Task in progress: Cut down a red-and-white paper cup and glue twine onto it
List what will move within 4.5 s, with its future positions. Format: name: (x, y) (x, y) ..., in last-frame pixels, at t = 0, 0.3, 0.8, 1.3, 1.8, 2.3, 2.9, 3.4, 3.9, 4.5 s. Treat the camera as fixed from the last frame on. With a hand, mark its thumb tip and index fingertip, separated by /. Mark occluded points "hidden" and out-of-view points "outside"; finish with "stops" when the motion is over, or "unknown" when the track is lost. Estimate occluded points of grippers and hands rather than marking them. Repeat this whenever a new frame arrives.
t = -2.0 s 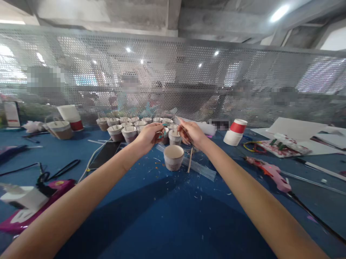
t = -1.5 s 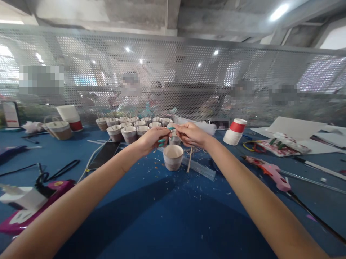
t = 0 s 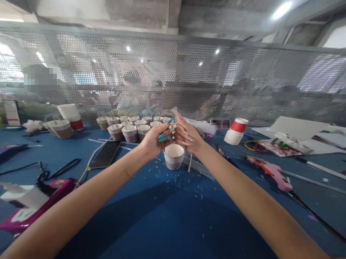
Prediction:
short piece of twine: (174, 124) (174, 123) (172, 123) (172, 124) (172, 123) (171, 124) (174, 125) (175, 129) (177, 136) (175, 137)
left hand: (169, 124)/(170, 129) (167, 125)/(168, 133) (166, 125)/(164, 130) (165, 125)/(161, 130) (164, 125)/(161, 129) (163, 125)/(164, 127) (168, 129)/(169, 128) (171, 132)/(170, 136) (171, 137)/(172, 142) (176, 154)/(168, 134)
right hand: (175, 115)/(184, 131) (176, 116)/(185, 132) (176, 120)/(184, 132) (177, 122)/(184, 131) (178, 121)/(186, 132) (178, 118)/(180, 132) (184, 119)/(181, 133) (184, 124)/(181, 137) (187, 131)/(182, 143) (173, 162)/(181, 145)

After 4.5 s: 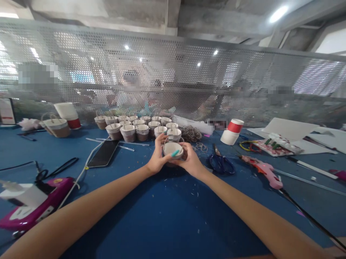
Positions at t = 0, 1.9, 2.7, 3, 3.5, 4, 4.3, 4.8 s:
cut-down paper cup: (173, 153) (164, 150) (169, 150) stops
short piece of twine: (173, 137) (165, 157) (170, 156) (171, 155) (170, 156) (173, 158) stops
pink hot glue gun: (266, 171) hidden (199, 148) (189, 147) (186, 151) (181, 152) stops
left hand: (174, 153)/(166, 134) (157, 167)/(173, 139) (170, 172)/(172, 141) (171, 170)/(173, 141) (171, 169)/(172, 140) (175, 168)/(174, 139) stops

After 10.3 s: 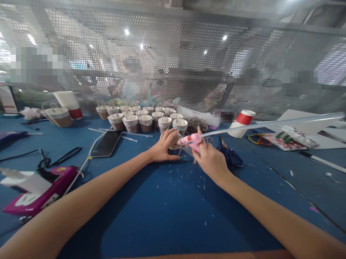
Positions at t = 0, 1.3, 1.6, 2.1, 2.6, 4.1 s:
pink hot glue gun: (191, 141) (192, 140) (196, 141) (271, 147) (282, 164) (282, 164)
thin wooden stick: (195, 159) (195, 159) (195, 159) (195, 159) (195, 159) (194, 143)
left hand: (180, 160)/(181, 131) (180, 159)/(181, 131) (180, 159)/(180, 130) (179, 162)/(180, 130) (172, 141)/(179, 131) (176, 142)/(179, 133)
right hand: (196, 148)/(199, 131) (194, 147)/(199, 132) (199, 149)/(204, 137) (264, 152)/(268, 162) (234, 148)/(241, 155) (182, 157)/(191, 160)

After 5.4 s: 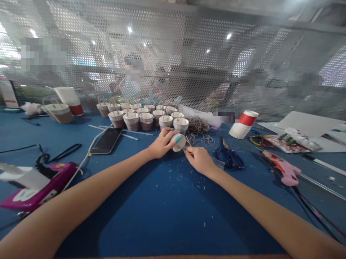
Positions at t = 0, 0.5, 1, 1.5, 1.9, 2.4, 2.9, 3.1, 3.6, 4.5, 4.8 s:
cut-down paper cup: (178, 142) (179, 142) (178, 142) (178, 142) (178, 142) (178, 143) (178, 142) (178, 141) (176, 141) (189, 143) (192, 135)
short piece of twine: (186, 147) (187, 146) (187, 144) (187, 144) (187, 144) (187, 144) (186, 147) (186, 147) (186, 147) (187, 138) (192, 130)
thin wooden stick: (188, 143) (188, 147) (188, 146) (187, 146) (187, 146) (187, 146) (187, 150) (186, 146) (190, 145) (194, 151) (195, 153)
right hand: (186, 151)/(192, 158) (186, 149)/(194, 158) (186, 149)/(194, 158) (184, 151)/(194, 158) (185, 151)/(193, 157) (185, 152)/(191, 158) (182, 152)/(191, 159) (183, 155)/(191, 158) (186, 159)/(196, 151) (191, 150)/(193, 135) (196, 146)/(197, 131)

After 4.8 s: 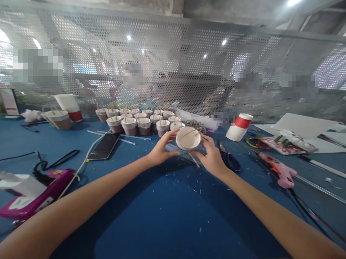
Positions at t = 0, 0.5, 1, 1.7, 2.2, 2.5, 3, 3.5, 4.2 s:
cut-down paper cup: (188, 140) (183, 147) (176, 145) (170, 143) stops
short piece of twine: (187, 134) (191, 141) (179, 149) (180, 156) (178, 155) (180, 156) (181, 153) (179, 155) (180, 156)
pink hot glue gun: (281, 170) (281, 170) (281, 170) (269, 162) (245, 155) (229, 151) (199, 143) (192, 144) (190, 146)
left hand: (182, 155)/(180, 129) (184, 160)/(182, 136) (179, 159)/(174, 134) (166, 147)/(172, 133) (165, 148)/(171, 135) (165, 150)/(173, 135) (163, 149)/(172, 134) (160, 150)/(172, 136) (162, 151)/(172, 137)
right hand: (192, 150)/(193, 135) (188, 157)/(185, 138) (183, 166)/(185, 138) (258, 159)/(290, 160) unknown

